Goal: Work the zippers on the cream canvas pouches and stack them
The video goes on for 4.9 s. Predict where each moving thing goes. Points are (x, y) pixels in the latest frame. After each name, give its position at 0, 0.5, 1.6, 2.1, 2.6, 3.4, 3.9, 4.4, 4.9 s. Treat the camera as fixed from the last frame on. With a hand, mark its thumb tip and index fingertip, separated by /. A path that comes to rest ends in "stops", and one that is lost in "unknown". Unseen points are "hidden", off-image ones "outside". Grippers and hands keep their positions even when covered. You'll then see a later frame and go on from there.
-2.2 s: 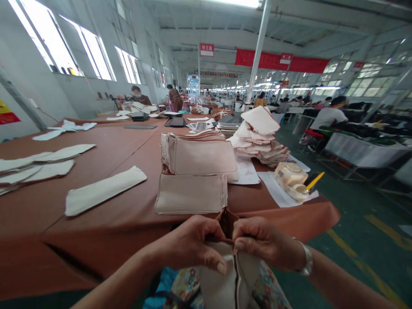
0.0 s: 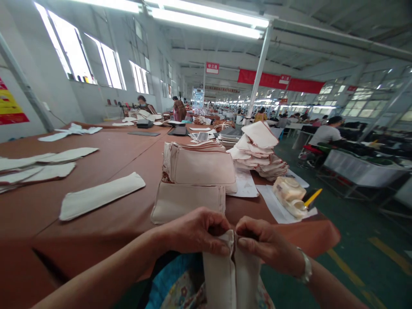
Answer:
cream canvas zipper pouch: (230, 275) (224, 273) (237, 265) (237, 270) (244, 272) (249, 272) (216, 218) (274, 110) (256, 127)
left hand: (232, 256)/(232, 245) (243, 249)/(236, 251) (241, 242)/(232, 247) (236, 245)/(232, 253) (245, 251)/(239, 259) (252, 250)/(236, 256) (261, 231)/(255, 240) unknown
right hand: (240, 242)/(243, 243) (242, 244)/(238, 248) (236, 236)/(239, 240) (247, 243)/(243, 250) (255, 231)/(247, 244) (252, 240)/(258, 255) (262, 250)/(247, 234) (293, 111)/(289, 119) (244, 183)/(244, 185)

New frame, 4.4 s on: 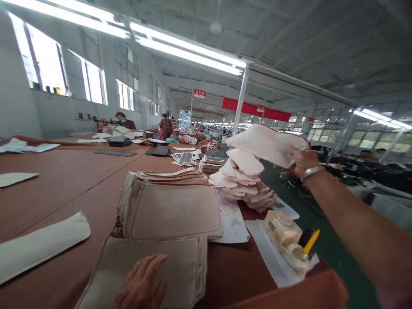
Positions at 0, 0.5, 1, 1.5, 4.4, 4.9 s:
cream canvas zipper pouch: (265, 144) (247, 159) stops
cream canvas zipper pouch: (145, 268) (145, 268) (145, 268) (139, 298) hidden hidden
right hand: (287, 147)/(283, 156) (235, 236)/(235, 239) (213, 212)/(216, 212) (207, 200)/(209, 202) unknown

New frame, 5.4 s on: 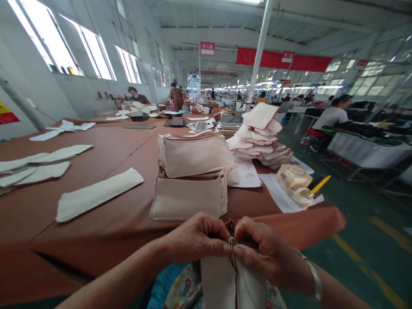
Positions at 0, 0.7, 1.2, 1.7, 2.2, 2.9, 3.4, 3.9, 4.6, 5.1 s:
cream canvas zipper pouch: (232, 280) (236, 283) (236, 285) (239, 290) (239, 300) (251, 308) outside (257, 306) outside outside
left hand: (234, 253)/(234, 252) (230, 246)/(230, 255) (226, 242)/(227, 246) (242, 255)/(235, 262) (240, 263)/(238, 267) (249, 266)/(240, 271) (242, 284)/(248, 264) (238, 269)/(245, 260) (238, 264)/(237, 273) (232, 275)/(233, 284)
right hand: (236, 249)/(241, 250) (233, 253)/(242, 249) (238, 242)/(242, 249) (240, 250)/(241, 252) (253, 268)/(245, 276) (254, 267)/(266, 282) (256, 268)/(257, 277) (256, 259)/(257, 271) (253, 260)/(252, 269) (256, 269)/(255, 279)

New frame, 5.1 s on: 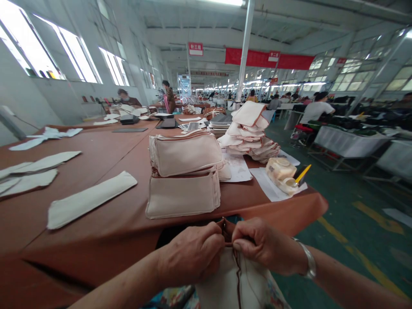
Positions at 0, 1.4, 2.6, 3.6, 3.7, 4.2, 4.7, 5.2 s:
cream canvas zipper pouch: (234, 280) (216, 238) (216, 267) (224, 255) (223, 252) (211, 237) (211, 257) (221, 265)
left hand: (216, 251)/(218, 258) (200, 271)/(180, 248) (219, 239)/(213, 241) (217, 228)/(219, 230) (214, 227)/(218, 231) (215, 233)/(210, 240) (222, 249)/(216, 257) (221, 240)/(216, 249)
right hand: (239, 245)/(238, 253) (249, 260)/(260, 246) (217, 235)/(224, 239) (223, 222)/(228, 228) (222, 221)/(226, 226) unknown

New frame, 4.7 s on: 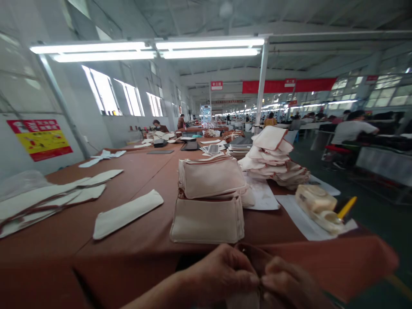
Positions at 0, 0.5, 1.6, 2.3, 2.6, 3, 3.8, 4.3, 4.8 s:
cream canvas zipper pouch: (248, 292) (259, 305) (266, 299) (280, 131) (273, 141) stops
cream canvas zipper pouch: (204, 221) (204, 221) (204, 221) (204, 221) (204, 221) (204, 215) (215, 262) (232, 267) (243, 281)
left hand: (261, 283)/(253, 293) (260, 271)/(254, 282) (264, 259)/(251, 272) (211, 212)/(208, 199) (211, 212)/(216, 202) (222, 200)/(224, 196) (229, 271)/(217, 275) (235, 241)/(227, 246) (229, 243)/(226, 252)

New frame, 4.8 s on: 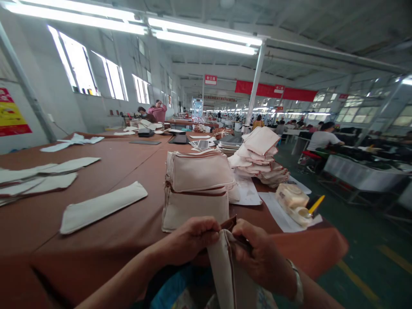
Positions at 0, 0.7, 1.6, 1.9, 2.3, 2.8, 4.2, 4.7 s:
cream canvas zipper pouch: (230, 270) (245, 285) (248, 292) (245, 295) (243, 301) (252, 301) (255, 302) (255, 301)
left hand: (221, 235)/(217, 244) (240, 253)/(238, 264) (251, 258)/(244, 261) (254, 261)/(241, 268) (250, 267)/(249, 273) (255, 260)/(241, 273) (246, 272)/(245, 274) (266, 271)/(258, 283)
right hand: (233, 244)/(237, 248) (250, 248)/(251, 257) (248, 254)/(254, 260) (248, 256)/(249, 259) (264, 276)/(255, 279) (267, 251)/(268, 273) (268, 266)/(271, 280) (260, 245)/(263, 261)

